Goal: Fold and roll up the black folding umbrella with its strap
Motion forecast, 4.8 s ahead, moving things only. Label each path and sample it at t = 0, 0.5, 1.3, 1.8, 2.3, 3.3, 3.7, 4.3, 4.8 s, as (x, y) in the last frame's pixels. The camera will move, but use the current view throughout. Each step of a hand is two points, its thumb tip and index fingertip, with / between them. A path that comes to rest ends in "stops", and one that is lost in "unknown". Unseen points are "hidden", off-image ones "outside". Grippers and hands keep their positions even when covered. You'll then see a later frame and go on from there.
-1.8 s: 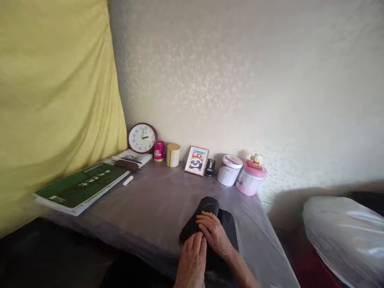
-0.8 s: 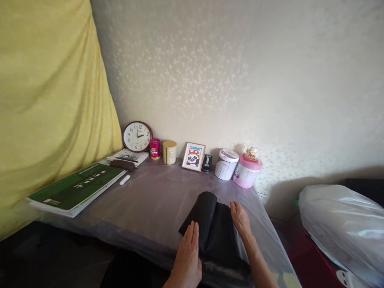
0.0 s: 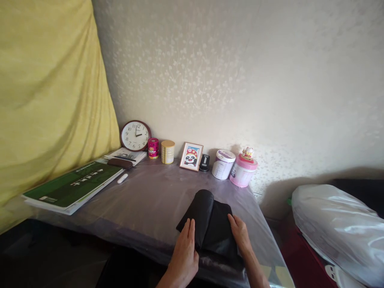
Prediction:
left hand: (190, 253)/(193, 219) (191, 256)/(193, 221) (191, 251)/(192, 230) (192, 251)/(199, 222) (191, 252)/(195, 221) (191, 249)/(190, 217) (187, 244)/(186, 215) (189, 247)/(189, 217) (188, 256)/(191, 220)
right hand: (228, 213)/(229, 224) (211, 193)/(208, 199) (194, 198)/(192, 201) (194, 209)/(189, 209) (199, 196)/(194, 196) (227, 213)/(224, 213) (225, 210)/(223, 213) (226, 207)/(225, 214) (214, 192)/(212, 197)

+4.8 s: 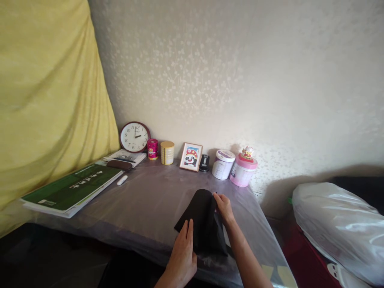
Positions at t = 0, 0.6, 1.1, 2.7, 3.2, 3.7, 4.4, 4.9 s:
left hand: (189, 258)/(191, 221) (189, 254)/(188, 226) (189, 260)/(197, 222) (183, 246)/(183, 216) (185, 238)/(188, 223) (188, 246)/(188, 218) (186, 250)/(184, 220) (186, 249)/(186, 220)
right hand: (214, 193)/(213, 198) (199, 193)/(199, 196) (194, 209)/(189, 209) (229, 213)/(226, 211) unknown

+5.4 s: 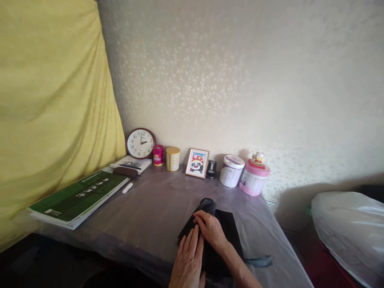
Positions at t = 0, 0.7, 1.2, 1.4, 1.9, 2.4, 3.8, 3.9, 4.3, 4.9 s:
left hand: (197, 273)/(203, 235) (194, 278)/(198, 233) (194, 275)/(198, 233) (192, 278)/(198, 234) (190, 281)/(195, 235) (192, 271)/(189, 240) (197, 266)/(198, 233) (198, 266)/(197, 233) (192, 275)/(195, 232) (191, 276)/(194, 233)
right hand: (198, 216)/(192, 217) (205, 199)/(202, 197) (237, 226)/(233, 230) (231, 230)/(230, 229) (208, 210)/(206, 209) (197, 214)/(198, 209) (221, 203)/(219, 200) (232, 209)/(228, 209) (228, 225)/(228, 224) (204, 207)/(204, 206)

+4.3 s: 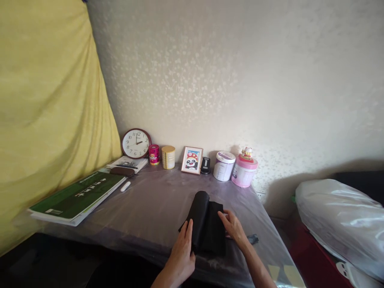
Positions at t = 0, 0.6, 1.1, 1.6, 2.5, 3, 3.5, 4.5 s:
black folding umbrella: (204, 223) (201, 222) (199, 223) (197, 220) (200, 222) (201, 222) (199, 221) (197, 221)
left hand: (189, 256)/(190, 220) (188, 257)/(190, 221) (188, 257)/(186, 229) (191, 256)/(192, 220) (188, 254)/(190, 223) (188, 253)/(190, 221) (185, 256)/(188, 222) (185, 254)/(184, 226)
right hand: (220, 212)/(220, 212) (199, 198)/(199, 198) (190, 204)/(191, 200) (187, 207)/(184, 211) (218, 195)/(214, 195) (216, 214)/(216, 213) unknown

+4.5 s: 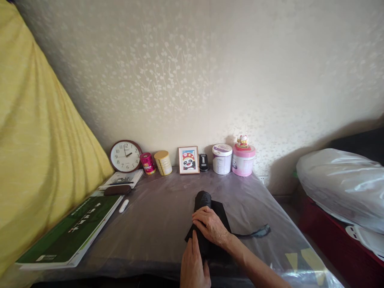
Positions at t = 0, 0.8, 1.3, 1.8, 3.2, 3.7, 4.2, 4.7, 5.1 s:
right hand: (195, 221)/(192, 223) (206, 191)/(203, 192) (226, 209)/(223, 210) (207, 212)/(206, 205) (196, 219)/(191, 219) (197, 195)/(193, 197) (222, 202)/(219, 203) (213, 214)/(214, 210) (200, 213)/(200, 207)

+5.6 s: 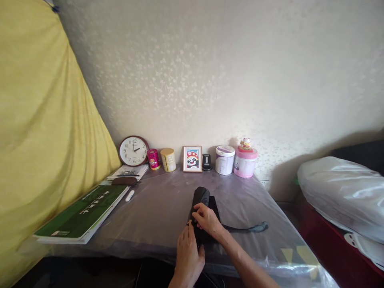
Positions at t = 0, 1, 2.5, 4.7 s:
left hand: (196, 246)/(191, 223) (195, 242)/(191, 220) (198, 243)/(191, 220) (206, 263)/(198, 245)
right hand: (194, 214)/(193, 210) (194, 210)/(189, 207) (210, 206)/(207, 202) (198, 194)/(200, 192)

